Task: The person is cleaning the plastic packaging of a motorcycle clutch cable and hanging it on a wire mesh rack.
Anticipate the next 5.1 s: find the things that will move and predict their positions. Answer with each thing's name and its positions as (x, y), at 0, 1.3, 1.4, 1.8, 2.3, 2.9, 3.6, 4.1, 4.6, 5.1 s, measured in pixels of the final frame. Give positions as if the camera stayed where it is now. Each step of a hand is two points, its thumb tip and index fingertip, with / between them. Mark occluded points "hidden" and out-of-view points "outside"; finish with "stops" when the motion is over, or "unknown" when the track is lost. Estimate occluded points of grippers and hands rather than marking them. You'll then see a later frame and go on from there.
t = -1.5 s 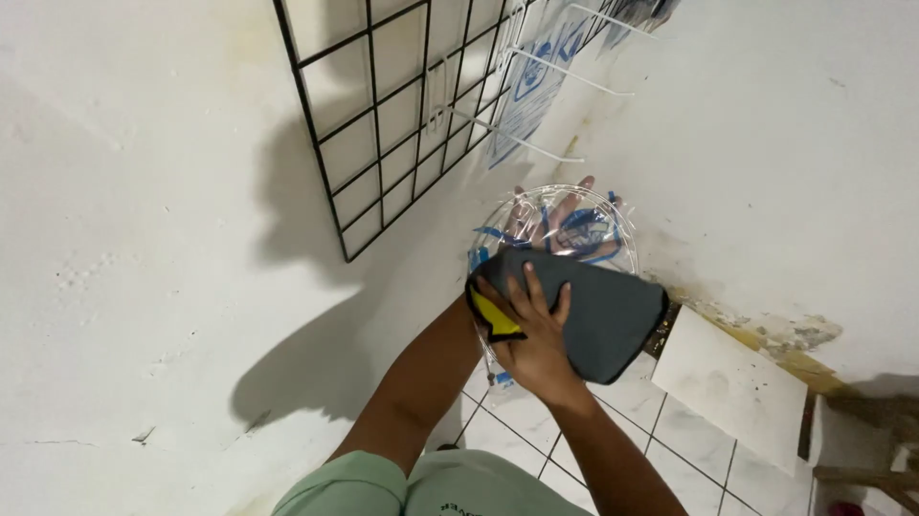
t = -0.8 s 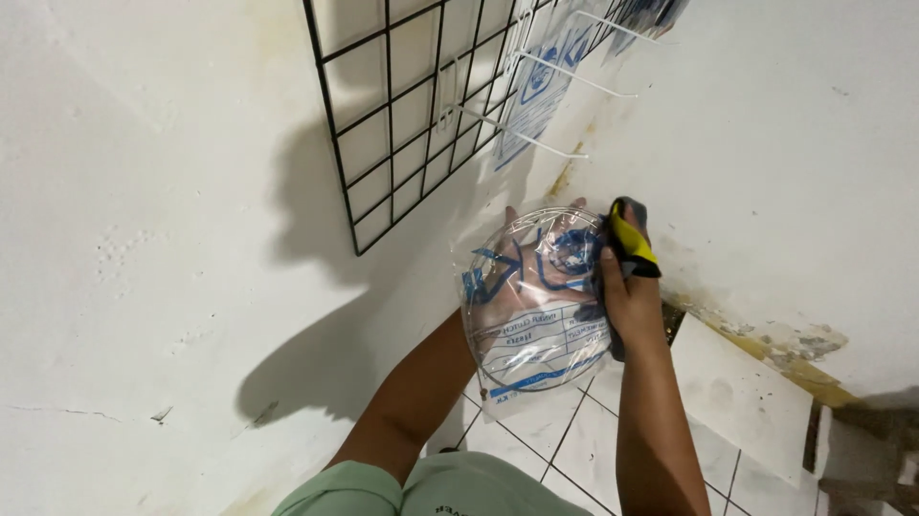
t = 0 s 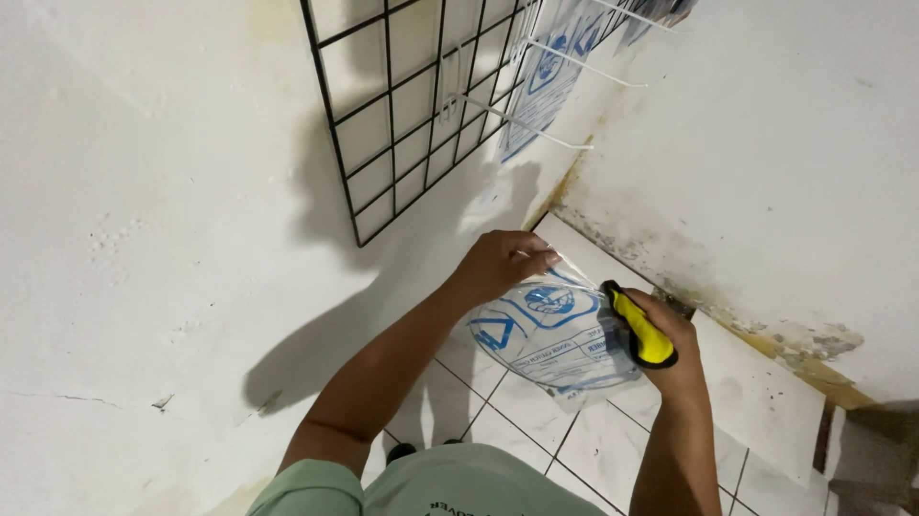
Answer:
clear clutch cable packet with blue print: (553, 330) (504, 331) (520, 331) (527, 300) (531, 336) (512, 332) (511, 335) (527, 326) (532, 330) (524, 303)
gray and yellow cleaning cloth: (638, 327) (577, 301) (589, 302) (635, 309) (648, 338) (615, 339) (583, 305) (594, 307) (576, 309) (629, 300)
left hand: (553, 265)/(552, 263) (551, 278)/(553, 275) (556, 266)/(563, 263) (506, 227)/(515, 229) (453, 259)/(454, 237) (489, 299)/(497, 295) (505, 300)/(504, 276) (530, 271)/(535, 266) (545, 281)/(546, 279) (489, 242)/(493, 241)
right hand: (621, 316)/(619, 294) (563, 296)/(598, 242) (566, 299)/(590, 244) (617, 308)/(633, 267) (631, 321)/(648, 292) (609, 325)/(616, 295) (568, 300)/(576, 255) (578, 297)/(583, 262) (575, 296)/(573, 256) (610, 290)/(614, 250)

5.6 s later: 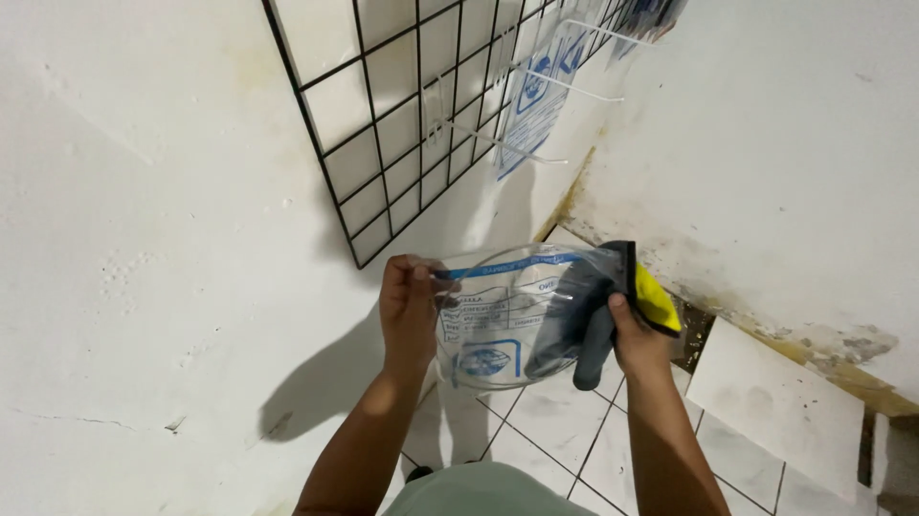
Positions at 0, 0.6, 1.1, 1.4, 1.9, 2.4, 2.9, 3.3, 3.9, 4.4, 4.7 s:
clear clutch cable packet with blue print: (514, 315) (509, 363) (513, 357) (511, 331) (500, 336) (519, 346) (516, 313) (511, 309) (589, 259) (502, 335) (430, 359)
gray and yellow cleaning cloth: (615, 304) (570, 321) (590, 319) (595, 313) (623, 344) (650, 345) (580, 377) (591, 402) (572, 335) (615, 256) (619, 181)
left hand: (420, 267)/(425, 269) (524, 317)/(522, 287) (527, 295)/(532, 287) (505, 267)/(504, 263) (424, 252)/(426, 258) (420, 283)/(418, 279) (454, 305)/(485, 297) (487, 317)/(474, 265) (515, 342)/(525, 289) (458, 394)/(473, 353) (408, 409)/(413, 374)
right hand: (607, 294)/(628, 273) (559, 336)/(558, 283) (567, 322)/(573, 281) (575, 317)/(580, 273) (604, 336)/(606, 301) (638, 332)/(645, 296) (551, 388)/(544, 365) (567, 419)/(561, 395) (518, 351)/(517, 304) (606, 255)/(619, 217) (663, 153)/(653, 138)

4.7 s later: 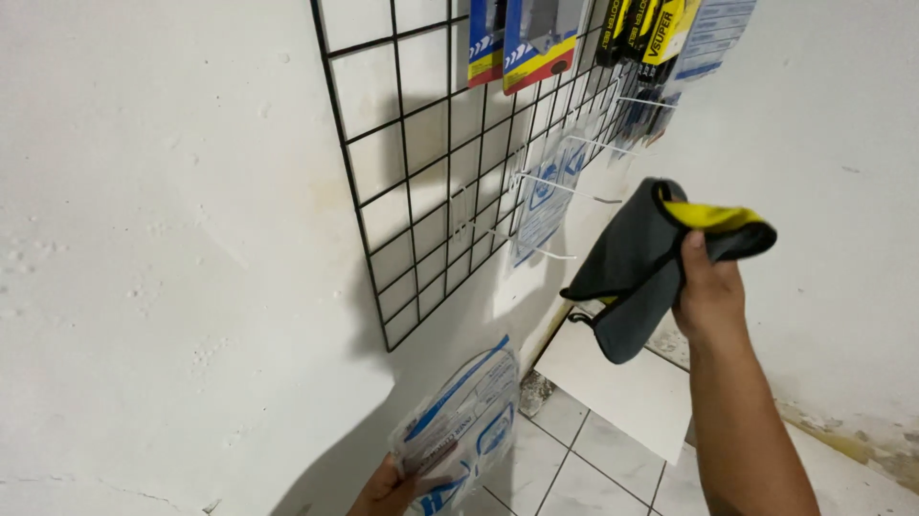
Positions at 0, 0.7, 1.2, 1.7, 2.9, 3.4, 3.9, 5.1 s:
clear clutch cable packet with blue print: (459, 427) (483, 457) (563, 454) (679, 405) (625, 434) (642, 413) (691, 349) (760, 143)
gray and yellow cleaning cloth: (653, 258) (539, 279) stops
left hand: (435, 481)/(442, 442) (456, 497)/(466, 465) (491, 446)/(520, 411) (528, 397)/(549, 367) (589, 399)/(596, 389) (585, 355)/(584, 346) (642, 299)/(636, 290) (726, 96)/(721, 89)
right hand: (699, 237)/(687, 220) (543, 313)/(507, 294) (625, 426)/(613, 374) (781, 416)/(782, 417) (715, 417)/(718, 413) (746, 410)/(745, 410) (796, 344)/(795, 344) (851, 115)/(848, 117)

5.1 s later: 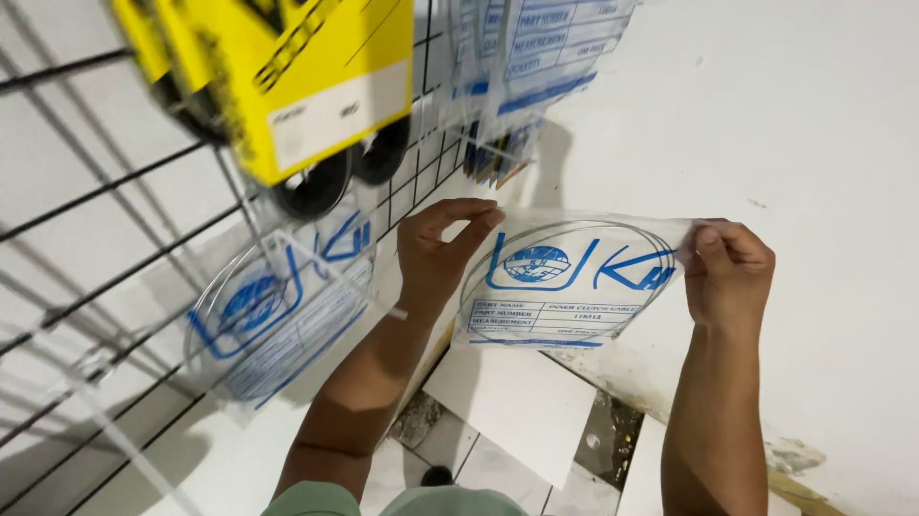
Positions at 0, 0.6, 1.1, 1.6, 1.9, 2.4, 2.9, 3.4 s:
clear clutch cable packet with blue print: (567, 282) (594, 163) (621, 98) (631, 12) outside outside outside outside
left hand: (496, 221)/(490, 207) (525, 90)/(518, 75) outside outside outside outside outside outside
right hand: (707, 227)/(702, 232) (722, 86)/(716, 91) (718, 5)/(715, 5) outside outside outside outside outside

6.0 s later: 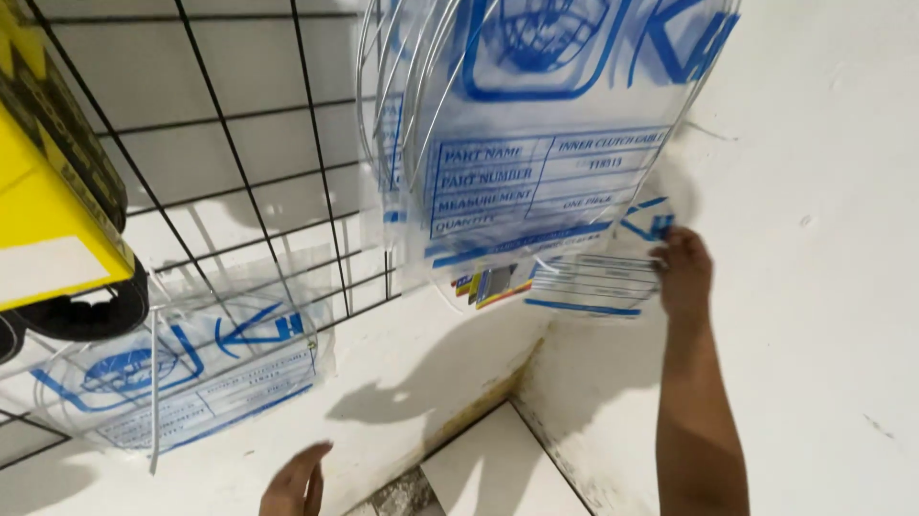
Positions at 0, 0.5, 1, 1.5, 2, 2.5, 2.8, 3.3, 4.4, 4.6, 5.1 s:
clear clutch cable packet with blue print: (603, 265) (730, 306) (555, 430) (484, 460) outside outside outside outside outside outside outside
right hand: (681, 242)/(674, 232) (856, 349)/(859, 342) (651, 460)/(648, 442) (588, 493)/(579, 469) outside outside outside outside unknown

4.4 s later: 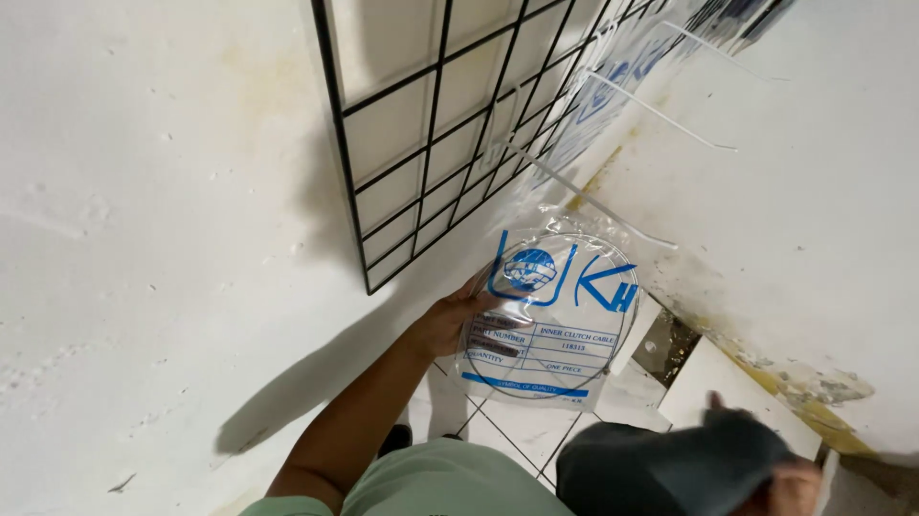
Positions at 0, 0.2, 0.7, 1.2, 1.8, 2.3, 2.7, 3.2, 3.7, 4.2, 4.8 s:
clear clutch cable packet with blue print: (549, 315) (550, 327) (540, 326) (519, 334) (524, 338) (534, 347) (533, 335) (531, 338) (528, 345) (502, 355) (484, 373)
gray and yellow cleaning cloth: (592, 409) (617, 439) (482, 385) (458, 396) (461, 388) (466, 396) (473, 373) (459, 381) (461, 378) (551, 411) (537, 418)
left hand: (487, 300)/(495, 267) (488, 314)/(504, 281) (455, 339)/(472, 311) (434, 337)/(456, 307) (431, 329)/(456, 311) (443, 332)/(469, 302) (437, 331)/(462, 304) (435, 325)/(457, 312) (434, 340)/(460, 308) (415, 342)/(443, 312) (415, 317)/(438, 305)

